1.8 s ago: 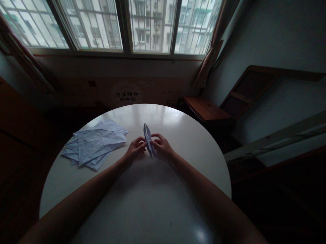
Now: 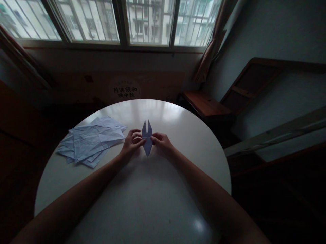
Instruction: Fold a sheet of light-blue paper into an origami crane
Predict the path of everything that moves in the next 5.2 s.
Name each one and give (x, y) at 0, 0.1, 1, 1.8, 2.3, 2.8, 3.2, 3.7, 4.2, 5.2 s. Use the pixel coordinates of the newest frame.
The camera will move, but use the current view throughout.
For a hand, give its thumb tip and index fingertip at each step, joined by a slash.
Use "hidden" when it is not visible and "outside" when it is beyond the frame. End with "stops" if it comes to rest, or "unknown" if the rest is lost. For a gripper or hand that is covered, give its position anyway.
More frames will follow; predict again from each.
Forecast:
left hand: (146, 140)/(141, 132) (146, 139)/(143, 133) (148, 143)/(148, 142) (148, 142)/(148, 139) (147, 140)/(147, 135) (145, 139)/(147, 138) (146, 138)/(146, 138) (146, 139)/(144, 141) stops
right hand: (150, 137)/(151, 140) (149, 138)/(150, 140) (156, 130)/(157, 134) (152, 134)/(155, 138) (150, 137)/(152, 136) (150, 138)/(151, 135) (148, 139)/(151, 141) (148, 138)/(151, 141) (149, 137)/(150, 141) (148, 143)/(155, 145)

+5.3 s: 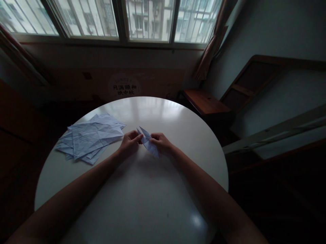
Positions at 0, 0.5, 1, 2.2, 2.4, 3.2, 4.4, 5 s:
light-blue origami crane: (147, 141) (147, 142) (148, 142) (147, 141) (146, 141) (145, 141) (147, 136) (148, 134)
right hand: (147, 140)/(154, 142) (148, 141)/(154, 143) (149, 141)/(154, 143) (147, 140)/(152, 143) (146, 140)/(152, 143) (146, 141)/(150, 143) (148, 135)/(151, 136) (148, 135)/(150, 135)

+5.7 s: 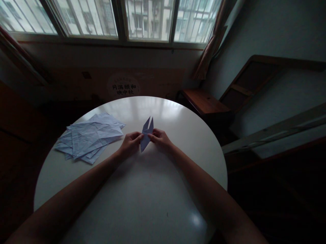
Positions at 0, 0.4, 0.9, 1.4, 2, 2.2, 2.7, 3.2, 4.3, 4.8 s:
light-blue origami crane: (147, 134) (147, 134) (147, 134) (146, 135) (146, 134) (146, 135) (145, 135) (144, 139) (142, 140) (142, 142)
right hand: (147, 135)/(150, 136) (148, 135)/(149, 136) (148, 134)/(150, 135) (148, 135)/(149, 132) (148, 135)/(150, 132) (147, 136)/(149, 136) (145, 139)/(148, 136) (152, 130)/(153, 124) (153, 132)/(153, 129) (152, 133)/(153, 132)

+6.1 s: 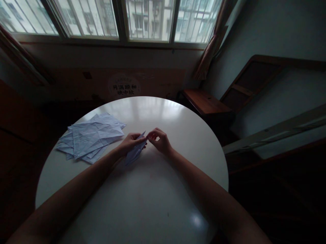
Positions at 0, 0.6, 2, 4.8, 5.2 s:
right hand: (147, 137)/(148, 138) (146, 140)/(148, 141) (147, 139)/(147, 141) (137, 161)/(133, 157) (149, 132)/(145, 127)

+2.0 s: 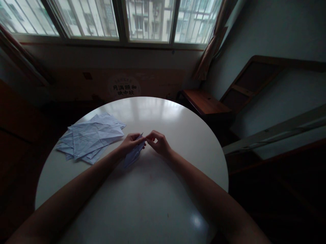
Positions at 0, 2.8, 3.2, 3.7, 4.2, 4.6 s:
right hand: (146, 139)/(147, 142) (136, 161)/(132, 157) (149, 133)/(145, 128) (146, 138)/(142, 137) (147, 137)/(147, 139) (145, 136)/(146, 137)

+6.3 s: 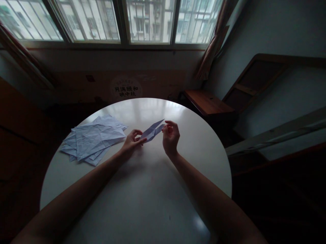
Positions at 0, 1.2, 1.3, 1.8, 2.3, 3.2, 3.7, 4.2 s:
light-blue origami crane: (152, 131) (148, 134) (149, 137) (154, 135) (154, 135) (154, 135) (153, 134) (181, 120)
left hand: (147, 139)/(142, 134) (148, 142)/(147, 142) (149, 144)/(148, 144) (149, 142)/(148, 144) (149, 142)/(148, 145) (149, 140)/(148, 146) (147, 137)/(147, 141) (147, 137)/(148, 138)
right hand: (165, 126)/(165, 123) (149, 134)/(150, 135) (149, 134)/(150, 135) (155, 129)/(154, 132) (153, 130)/(153, 133) (156, 128)/(157, 133) (158, 126)/(159, 131) (188, 126)/(186, 121)

